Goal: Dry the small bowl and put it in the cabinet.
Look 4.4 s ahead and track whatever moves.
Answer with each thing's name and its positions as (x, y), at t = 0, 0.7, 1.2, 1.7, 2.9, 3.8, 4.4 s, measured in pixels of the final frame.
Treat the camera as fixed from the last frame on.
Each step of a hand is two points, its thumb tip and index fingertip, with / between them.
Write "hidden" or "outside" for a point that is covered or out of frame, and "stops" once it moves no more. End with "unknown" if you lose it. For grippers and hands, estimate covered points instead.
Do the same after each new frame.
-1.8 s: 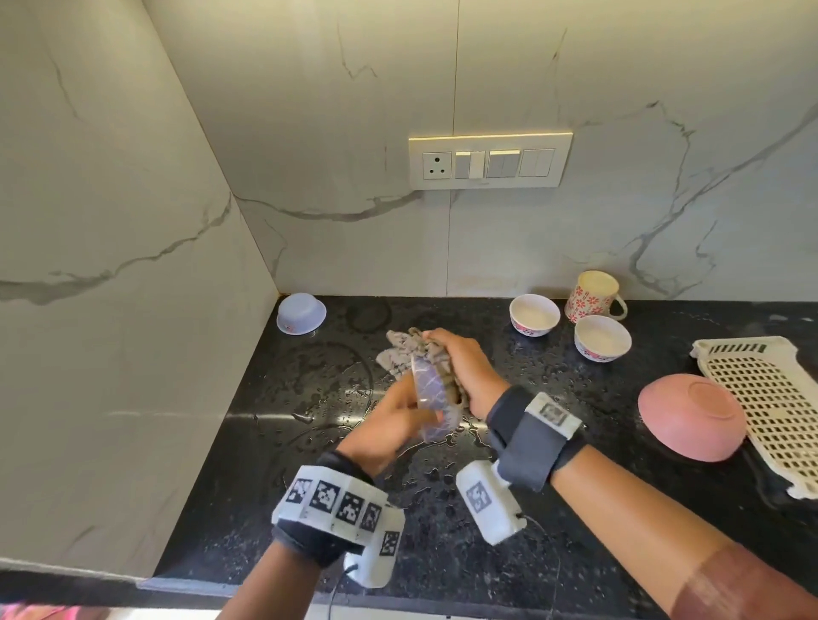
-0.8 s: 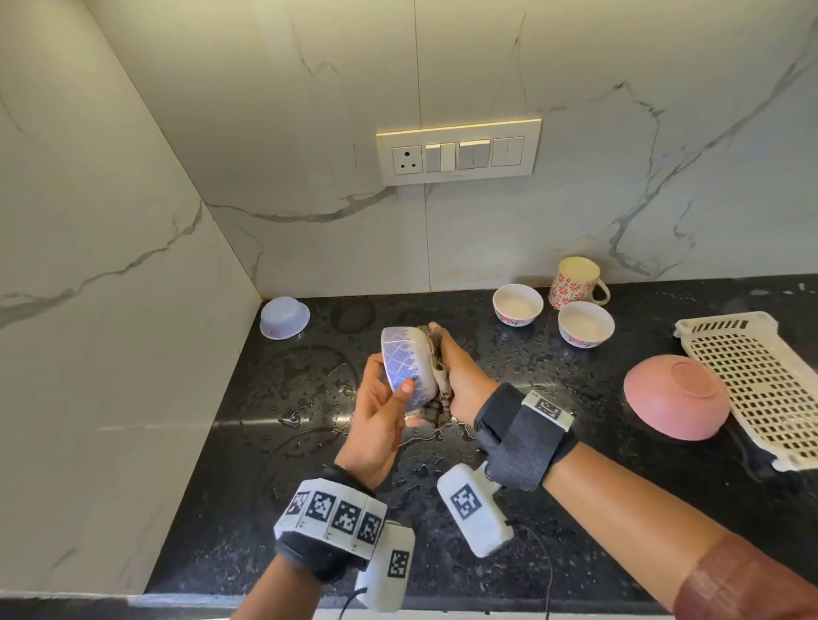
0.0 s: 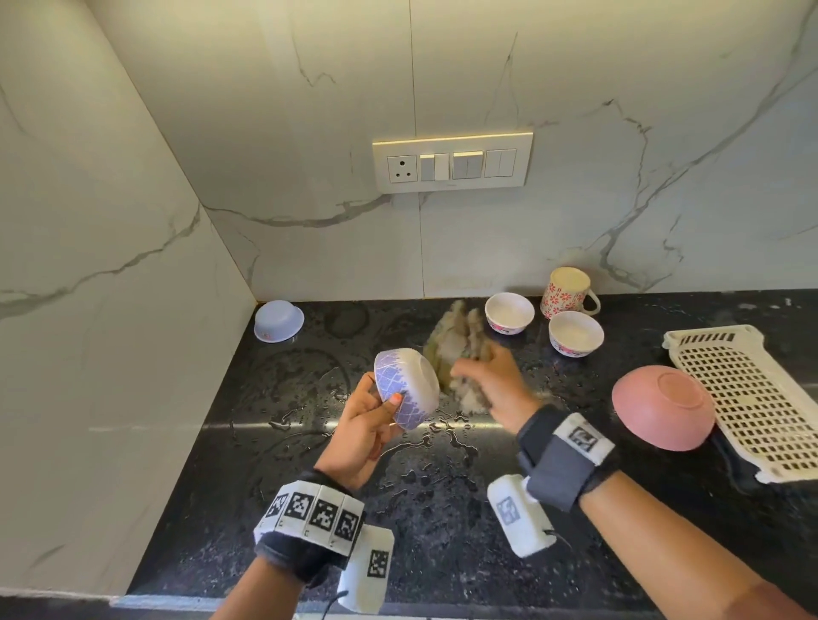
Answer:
small white bowl with blue lattice pattern: (408, 386) (369, 393) (390, 389) (383, 162) outside outside outside
beige checked cloth: (459, 350) (463, 419) (517, 450) (516, 430) stops
left hand: (406, 397)/(404, 376) (366, 392)/(365, 380) (373, 385)/(385, 372) (319, 137)/(362, 137) outside outside (219, 241)/(227, 239)
right hand: (440, 371)/(443, 353) (482, 433)/(477, 422) (478, 417)/(486, 388) (376, 214)/(369, 100) outside outside (258, 248)/(270, 245)

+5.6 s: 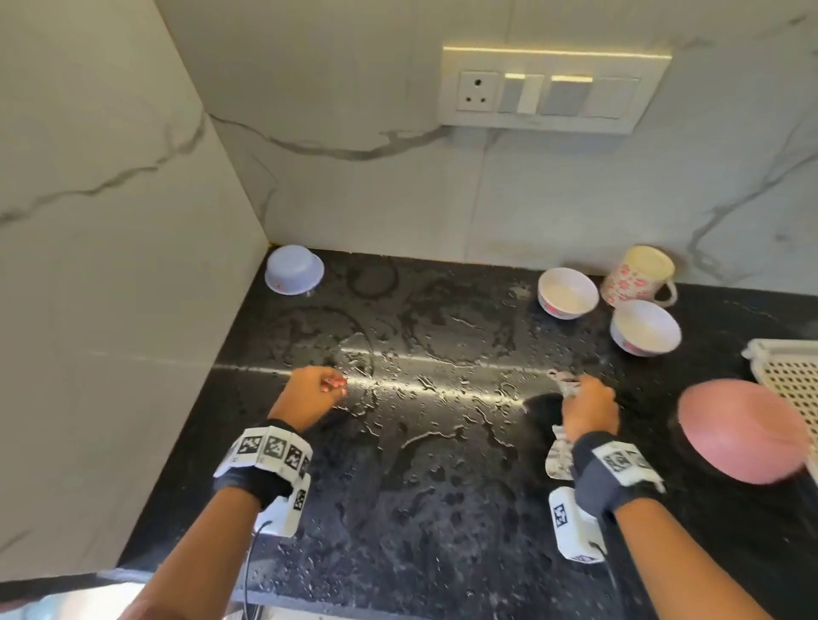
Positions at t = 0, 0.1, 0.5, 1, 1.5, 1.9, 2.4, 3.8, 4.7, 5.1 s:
beige checked cloth: (562, 435) (545, 393) (442, 303) (414, 307) (461, 296) (525, 357) (579, 397) (519, 423) (484, 408) (547, 360)
small plain light blue bowl: (294, 270) (294, 270) (296, 267) (308, 278) (366, 318) (445, 374) (463, 378) (448, 406) (412, 375) (452, 382)
left hand: (343, 392)/(343, 382) (335, 380)/(331, 363) (309, 293)/(276, 255) (324, 291)/(290, 255) (358, 304)/(365, 290) (441, 347)/(437, 316) (455, 334)/(481, 323) (434, 341)/(484, 347) (421, 342)/(407, 348) (411, 368)/(412, 359)
right hand: (576, 393)/(579, 389) (559, 365)/(561, 364) (472, 291)/(457, 293) (427, 303)/(425, 298) (461, 292)/(451, 281) (432, 310)/(422, 324) (444, 396)/(459, 349) (479, 415)/(440, 377) (446, 426)/(445, 375) (505, 390)/(493, 365)

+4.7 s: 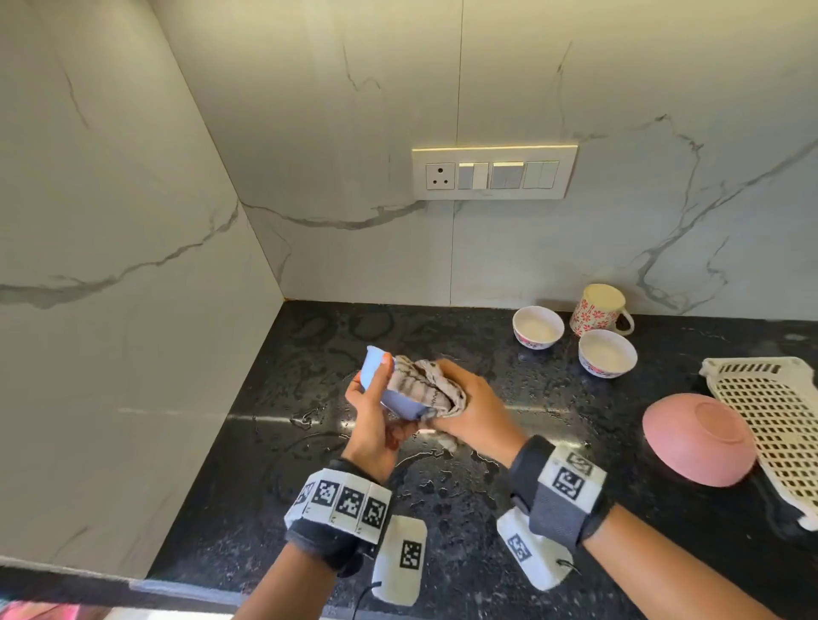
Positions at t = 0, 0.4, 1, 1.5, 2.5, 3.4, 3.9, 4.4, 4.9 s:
beige checked cloth: (426, 386) (458, 346) (411, 411) (420, 379) (417, 377) (440, 401) (471, 363) (450, 452) (540, 441)
small plain light blue bowl: (391, 385) (419, 386) (406, 393) (394, 399) (395, 388) (411, 379) (395, 406) (376, 386) (401, 394)
left hand: (393, 355)/(391, 369) (389, 378)/(390, 371) (407, 414)/(409, 379) (403, 418)/(402, 398) (382, 365)/(406, 367) (408, 408)/(410, 400) (391, 410)/(379, 409) (354, 402)/(363, 390) (376, 403)/(387, 391)
right hand: (419, 423)/(417, 384) (461, 392)/(451, 373) (415, 445)/(396, 387) (422, 363)/(413, 340) (413, 373)/(395, 346) (418, 377)/(412, 377) (468, 363)/(459, 356) (467, 446)/(439, 430) (526, 457)/(517, 433)

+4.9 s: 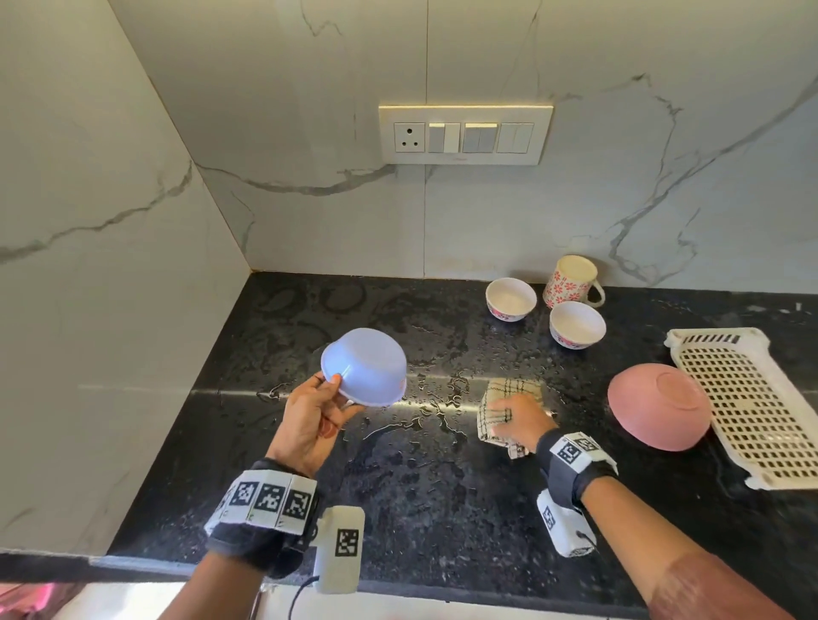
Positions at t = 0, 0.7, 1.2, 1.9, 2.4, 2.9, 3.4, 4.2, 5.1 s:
beige checked cloth: (507, 412) hidden hidden hidden hidden (482, 419) (506, 410) (501, 377) (445, 375)
small plain light blue bowl: (364, 367) (194, 82) outside outside outside hidden hidden hidden hidden
left hand: (338, 376)/(350, 364) (75, 81)/(144, 77) outside outside outside (384, 359)/(389, 360) (440, 447)/(444, 442) (476, 366)/(467, 352) (404, 319)/(408, 305)
right hand: (493, 427)/(485, 404) (179, 113)/outside outside outside outside (469, 353)/(452, 344) (507, 427)/(513, 410) (509, 326)/(511, 305) (521, 290)/(509, 277)

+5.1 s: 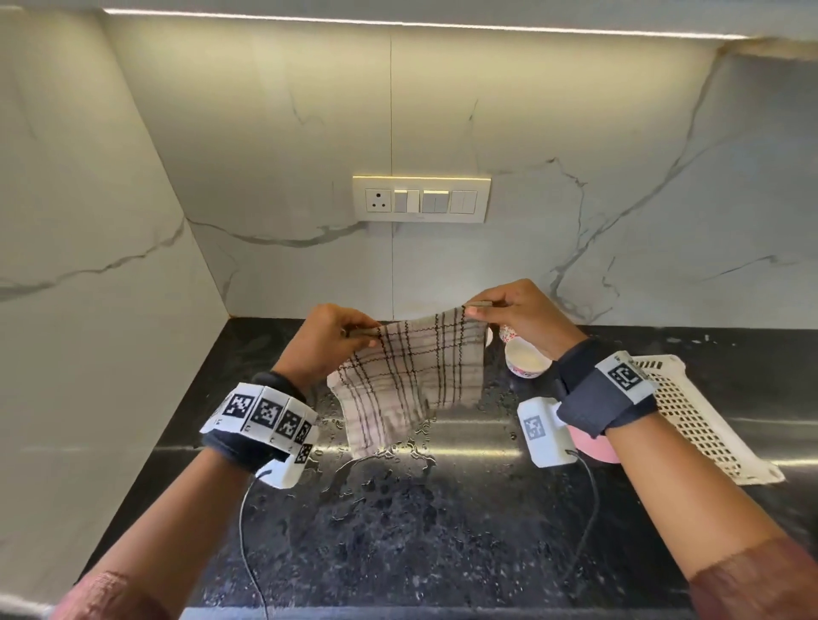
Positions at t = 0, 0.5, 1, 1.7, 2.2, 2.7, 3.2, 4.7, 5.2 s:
beige checked cloth: (409, 376) (412, 368) (384, 358) (362, 361) (366, 374) (384, 378) (395, 362) (452, 375) (521, 388)
left hand: (375, 339)/(379, 328) (353, 341)/(358, 333) (327, 308)/(339, 312) (334, 326)/(334, 297) (326, 340)/(337, 329) (334, 362)/(325, 330) (334, 349)/(334, 356) (418, 372)/(443, 367) (441, 375)/(433, 349)
right hand: (468, 311)/(458, 302) (465, 265)/(454, 262) (450, 303)/(450, 292) (426, 359)/(433, 356) (420, 352)/(414, 360) (441, 364)/(435, 329) (450, 332)/(456, 335) (459, 377)/(452, 372) (519, 387)/(532, 376)

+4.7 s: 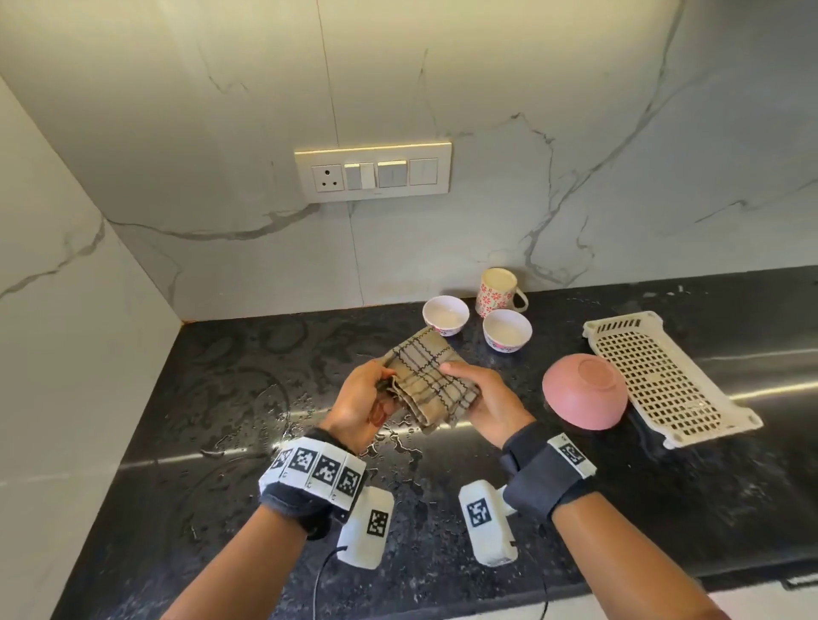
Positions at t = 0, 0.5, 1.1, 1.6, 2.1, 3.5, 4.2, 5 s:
beige checked cloth: (428, 375) (503, 373) (522, 387) (454, 343) (402, 371) (391, 374) (364, 385) (355, 385)
small white bowl with pink flowers: (445, 314) (445, 314) (444, 322) (423, 346) (362, 376) (354, 376) (341, 356) (329, 380)
left hand: (391, 371)/(418, 363) (420, 361)/(409, 334) (440, 339)/(432, 334) (432, 379)/(425, 359) (376, 359)/(365, 335) (356, 367)/(359, 344) (328, 373)/(353, 360) (329, 345)/(367, 370)
right hand: (436, 373)/(428, 365) (501, 367)/(513, 354) (518, 382)/(529, 363) (451, 335)/(459, 320) (389, 353)/(381, 353) (364, 411)/(366, 355) (353, 419)/(338, 355) (351, 409)/(327, 366)

